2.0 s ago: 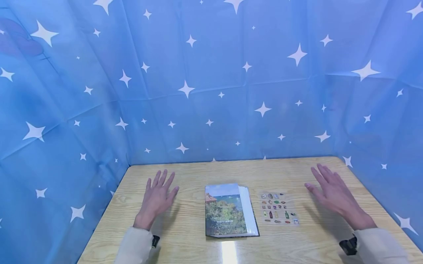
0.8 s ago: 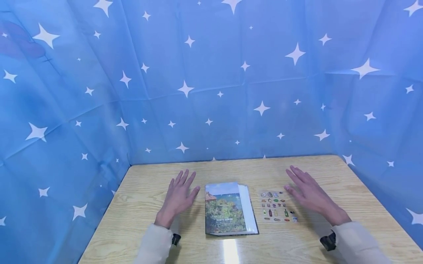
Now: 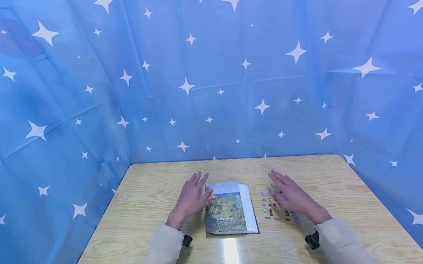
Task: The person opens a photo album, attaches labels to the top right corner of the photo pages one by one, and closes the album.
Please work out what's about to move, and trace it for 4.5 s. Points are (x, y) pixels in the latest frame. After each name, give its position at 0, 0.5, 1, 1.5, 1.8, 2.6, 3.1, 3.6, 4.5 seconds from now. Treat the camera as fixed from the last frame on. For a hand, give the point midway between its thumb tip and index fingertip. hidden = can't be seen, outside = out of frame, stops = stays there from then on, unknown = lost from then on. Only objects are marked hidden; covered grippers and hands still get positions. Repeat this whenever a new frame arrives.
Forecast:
left hand: (215, 182) (224, 185) (229, 189) (234, 193) (239, 194) (247, 197) (247, 195) (243, 190) (233, 181)
right hand: (275, 184) (265, 189) (253, 199) (250, 205) stops

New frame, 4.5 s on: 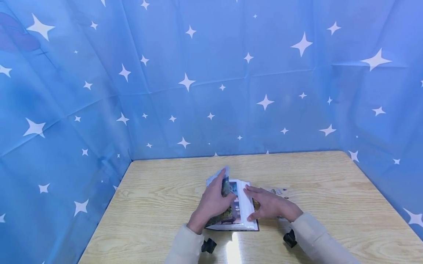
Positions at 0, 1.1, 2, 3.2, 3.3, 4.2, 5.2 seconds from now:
photo album: (230, 204) (227, 204) (220, 203) (214, 205) stops
left hand: (235, 180) (206, 174) (187, 177) (173, 186) (173, 187) (175, 192) (176, 195)

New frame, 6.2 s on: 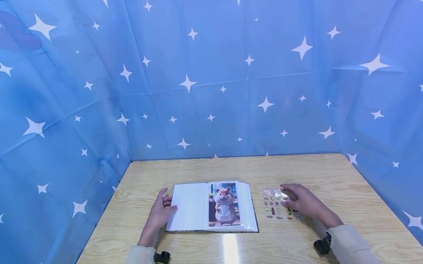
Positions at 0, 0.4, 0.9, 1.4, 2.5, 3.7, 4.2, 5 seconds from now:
clear sticker sheet: (280, 205) (279, 204) (279, 204) (280, 207) (278, 211) (274, 221) (270, 217) (269, 219)
left hand: (176, 197) (178, 199) (178, 199) (178, 199) (222, 189) (257, 191) (257, 190) (261, 191)
right hand: (286, 194) (286, 195) (286, 193) (287, 192) (284, 190) (273, 194) (271, 195) (266, 195)

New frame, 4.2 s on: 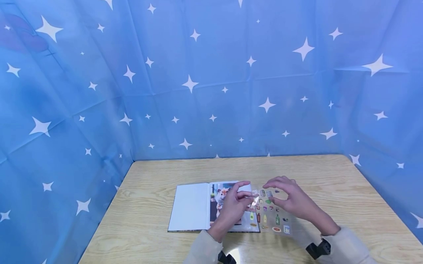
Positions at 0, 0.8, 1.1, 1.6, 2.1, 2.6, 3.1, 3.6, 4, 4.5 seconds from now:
clear sticker sheet: (270, 211) (268, 215) (266, 216) (265, 217) (265, 217) (266, 217) (269, 217) (272, 215) (276, 216) (278, 217)
small sticker label: (255, 194) (260, 196) (260, 196) (259, 197) (259, 197) (261, 196) (263, 194) (265, 192) stops
left hand: (258, 190) (262, 191) (263, 192) (263, 193) (263, 192) (261, 193) (263, 196) (263, 197) (267, 198) (269, 199)

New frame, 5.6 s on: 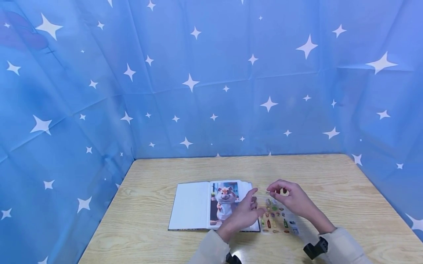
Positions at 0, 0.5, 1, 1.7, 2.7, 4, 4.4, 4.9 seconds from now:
small sticker label: (268, 193) (268, 193) (267, 193) (266, 192) (264, 192) (250, 190) (244, 187) (239, 183)
left hand: (268, 198) (263, 194) (254, 190) (243, 189) (240, 200) (243, 208) stops
right hand: (275, 193) (274, 193) (273, 193) (272, 194) (270, 193) (257, 191) (250, 187) (245, 183)

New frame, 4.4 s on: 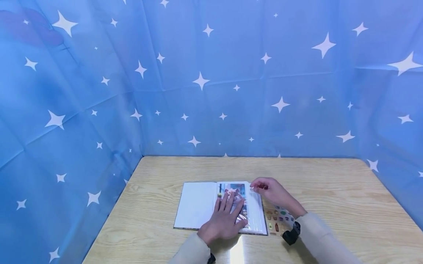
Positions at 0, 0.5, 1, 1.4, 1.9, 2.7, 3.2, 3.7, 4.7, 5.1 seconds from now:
small sticker label: (252, 188) (247, 184) (243, 184) stops
right hand: (258, 190) (253, 185) (249, 183) (248, 183) (247, 183) (248, 184) (248, 184) (247, 184) (251, 183) (253, 183)

